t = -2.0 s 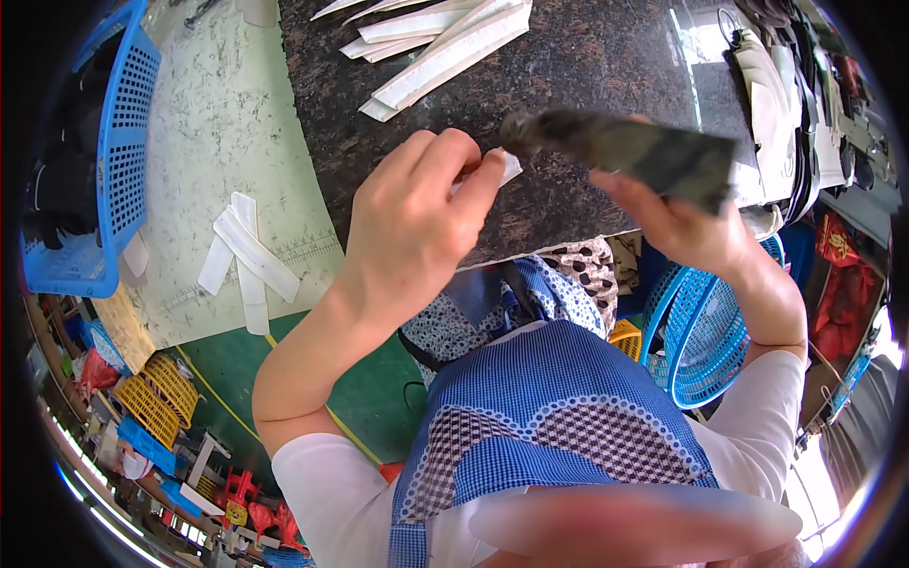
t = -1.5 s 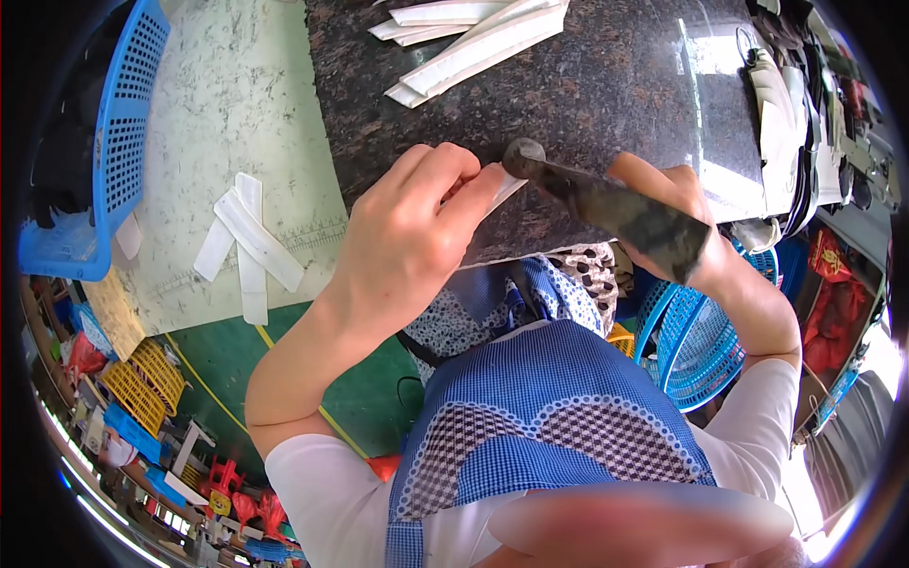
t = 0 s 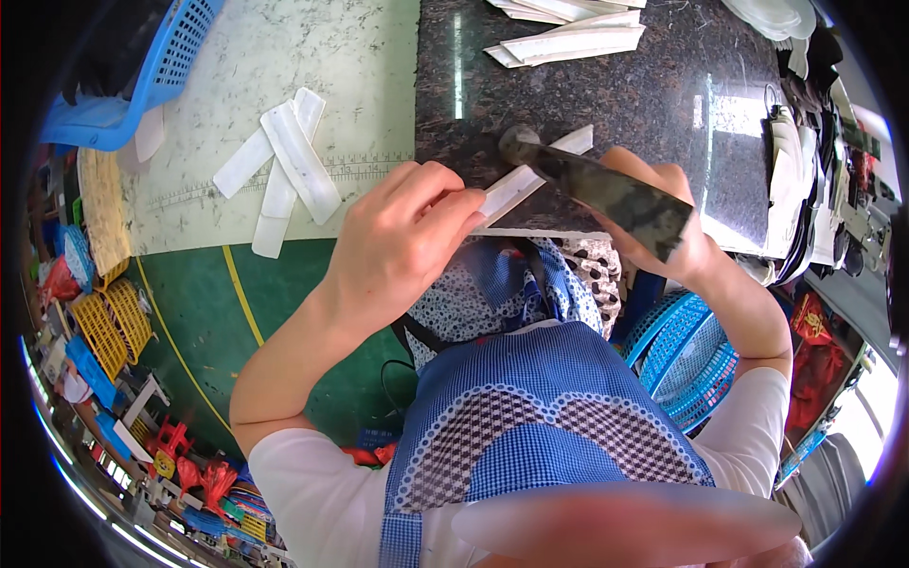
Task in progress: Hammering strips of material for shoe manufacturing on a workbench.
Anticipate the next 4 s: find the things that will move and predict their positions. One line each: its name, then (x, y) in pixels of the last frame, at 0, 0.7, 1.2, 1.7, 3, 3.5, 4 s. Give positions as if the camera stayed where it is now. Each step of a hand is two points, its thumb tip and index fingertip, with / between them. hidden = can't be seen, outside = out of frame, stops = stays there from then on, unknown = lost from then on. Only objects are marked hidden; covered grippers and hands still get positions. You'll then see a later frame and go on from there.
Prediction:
metal hammer with wooden handle: (604, 192) (572, 227) (534, 233) (663, 15) (684, 136) (671, 192) (660, 212)
white material strip: (528, 179) (526, 173) (528, 161) (561, 83) (583, 63) stops
white material strip: (301, 162) (301, 162) (301, 162) (301, 162) (578, 172) (561, 170) (561, 184)
left hand: (469, 222)/(474, 205) (468, 223)/(456, 220) (461, 221)/(436, 241) (392, 166)/(351, 158) (588, 174)/(583, 160) (572, 160)/(586, 138) (549, 169)/(574, 150)
right hand: (587, 216)/(597, 202) (555, 226)/(570, 210) (544, 228)/(551, 203) (614, 76)/(624, 45) (635, 194)/(655, 185) (659, 211)/(664, 187) (655, 212)/(660, 191)

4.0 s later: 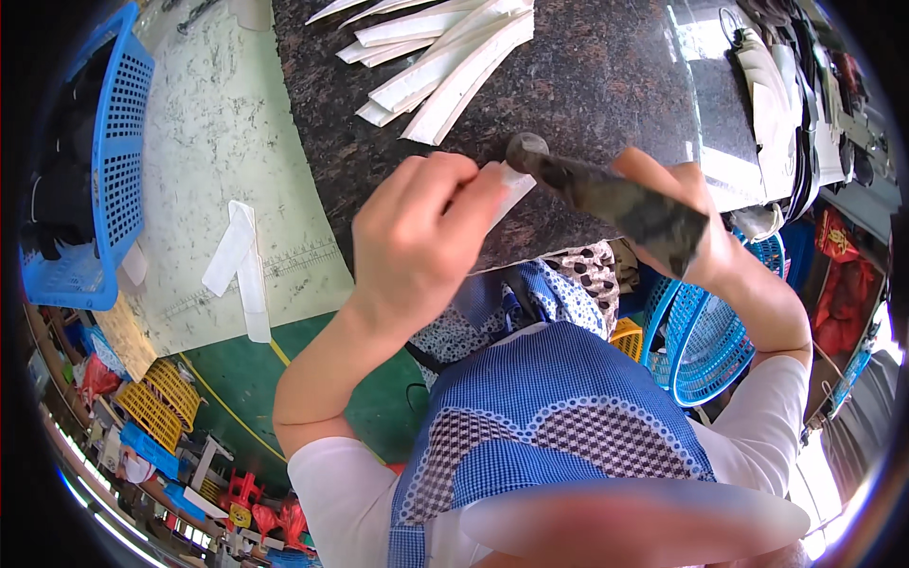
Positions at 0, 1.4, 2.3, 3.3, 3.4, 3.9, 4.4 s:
metal hammer with wooden handle: (616, 203) (559, 244) (541, 242) (669, 114) (673, 121) (633, 170) (629, 193)
white material strip: (507, 196) (492, 195) (485, 194) (417, 246) (444, 228) (507, 183) (513, 188)
left hand: (479, 195)/(494, 170) (435, 260)/(440, 236) (428, 272)/(418, 269) (418, 230)/(421, 184) (462, 189)/(478, 123) (501, 171)/(514, 151) (490, 190)/(511, 166)
right hand: (612, 203)/(610, 179) (559, 239)/(563, 219) (527, 253)/(533, 238) (638, 168)/(645, 183) (647, 171)/(650, 186) (615, 195)/(618, 168) (612, 194)/(616, 171)

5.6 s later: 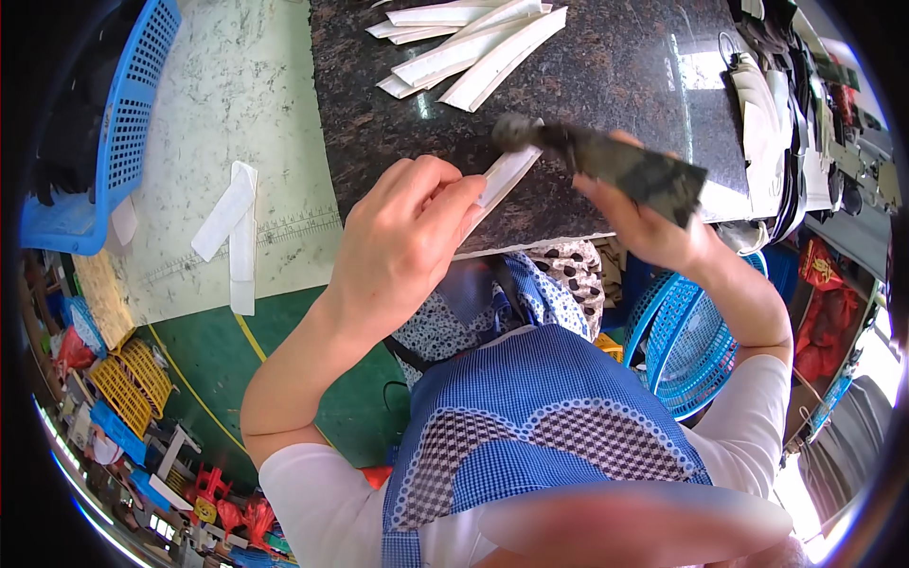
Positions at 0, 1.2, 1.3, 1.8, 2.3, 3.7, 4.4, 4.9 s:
metal hammer with wooden handle: (611, 163) (538, 241) (545, 218) (529, 239) (512, 232) (637, 97) (647, 141) (629, 139)
white material strip: (497, 185) (495, 166) (494, 164) (488, 162) (489, 154) (473, 39) stops
white material strip: (223, 214) (223, 214) (223, 214) (223, 214) (223, 214) (508, 223) (499, 171) (512, 174)
left hand: (469, 214)/(479, 184) (443, 241)/(438, 233) (436, 240)/(431, 235) (436, 249)/(431, 250) (461, 262)/(460, 254) (508, 257)/(497, 162) (507, 163)/(507, 143) (499, 169)/(517, 149)
right hand: (584, 209)/(587, 192) (547, 224)/(552, 210) (547, 227)/(549, 211) (531, 236)/(537, 218) (515, 235)/(526, 214) (566, 205)/(596, 158) (620, 189)/(623, 173) (626, 183)/(617, 154)

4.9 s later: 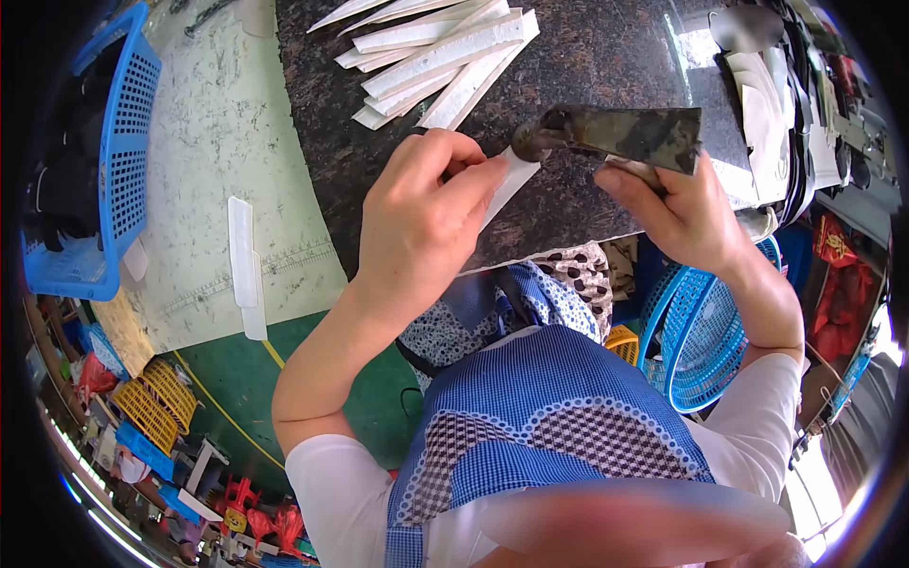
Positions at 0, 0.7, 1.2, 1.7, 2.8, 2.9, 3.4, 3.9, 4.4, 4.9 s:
metal hammer with wooden handle: (618, 139) (606, 208) (605, 184) (585, 221) (586, 214) (574, 217) (561, 238) (547, 248) (544, 243) (553, 207)
white material strip: (503, 185) (494, 208) (502, 193) (494, 196) (491, 198) (493, 195) (492, 189) (491, 185) (485, 184) (484, 195)
left hand: (488, 182)/(502, 161) (478, 199)/(483, 180) (474, 195)/(488, 173) (469, 215)/(473, 190) (453, 244)/(454, 222) (454, 247)/(457, 224) (449, 254)/(445, 237) (448, 256)/(444, 248) (447, 261)/(442, 257) (454, 267)/(434, 282)
right hand: (618, 186)/(606, 157) (594, 209)/(601, 190) (598, 200)/(601, 181) (582, 215)/(591, 193) (568, 237)/(573, 208) (564, 232)/(570, 205) (554, 245)/(561, 216) (543, 243)/(553, 223) (541, 252)/(548, 227) (538, 232)/(555, 217)

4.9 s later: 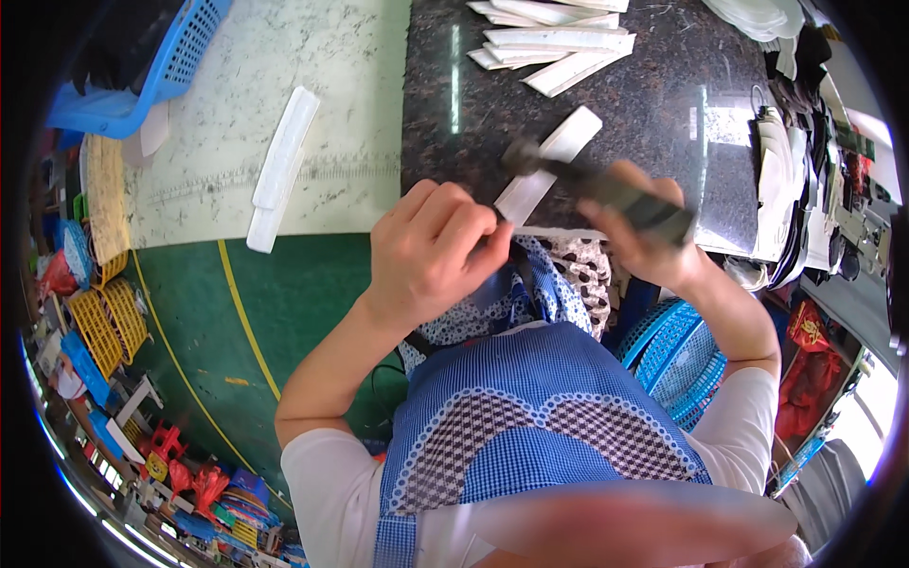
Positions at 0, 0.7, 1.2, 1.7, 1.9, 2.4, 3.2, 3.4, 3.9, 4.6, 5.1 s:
metal hammer with wooden handle: (608, 192) (686, 124) (709, 128) (667, 193) (689, 172) (677, 196) (662, 201) (664, 178) (654, 186) (630, 213) (620, 226)
white material strip: (547, 166) (521, 179) (527, 176) (562, 179) (572, 175) (568, 185) (561, 174) (563, 176) (557, 177) (567, 172) (562, 170)
left hand: (498, 226)/(481, 231) (462, 214)/(480, 195) (572, 153)/(601, 113) (578, 163)/(592, 150) (571, 171)/(595, 157) (558, 179)/(580, 165) (552, 173)/(569, 157) (548, 181)/(565, 162) (534, 189)/(545, 173) (522, 207)/(535, 190) (508, 214)/(523, 193)
right hand: (591, 209)/(606, 202) (674, 152)/(658, 177) (686, 166)/(676, 182) (652, 215)/(665, 205) (671, 205)/(679, 183) (653, 218)/(663, 202) (644, 210)/(654, 192) (647, 206)/(654, 191) (634, 213)/(644, 197) (620, 220)/(632, 204) (616, 226)/(626, 204)

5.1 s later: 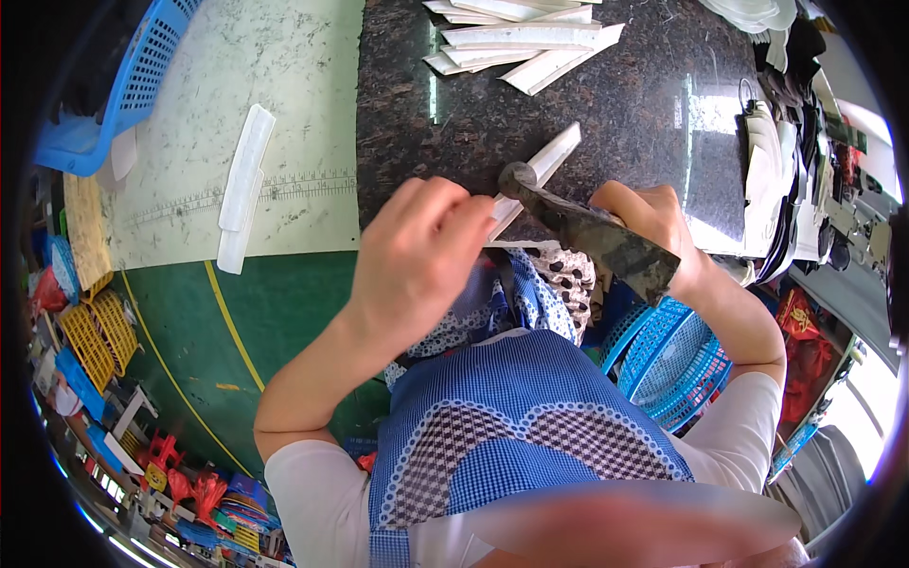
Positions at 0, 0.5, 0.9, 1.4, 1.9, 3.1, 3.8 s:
metal hammer with wooden handle: (594, 236) (587, 228) (571, 246) (566, 241) (540, 265) (686, 129) (747, 146)
white material strip: (533, 176) (528, 176) (528, 170) (524, 167) (522, 161) (518, 6) (522, 16)
left hand: (474, 227)/(488, 206) (469, 233)/(477, 212) (467, 236)/(471, 224) (460, 241)/(465, 229) (479, 272)/(489, 253) (478, 41)/(499, 24) (259, 176)/(243, 171)
right hand: (589, 235)/(600, 212) (576, 240)/(585, 214) (569, 245)/(582, 225) (562, 249)/(575, 229) (546, 256)/(558, 230) (688, 163)/(708, 159) (729, 158)/(728, 152)

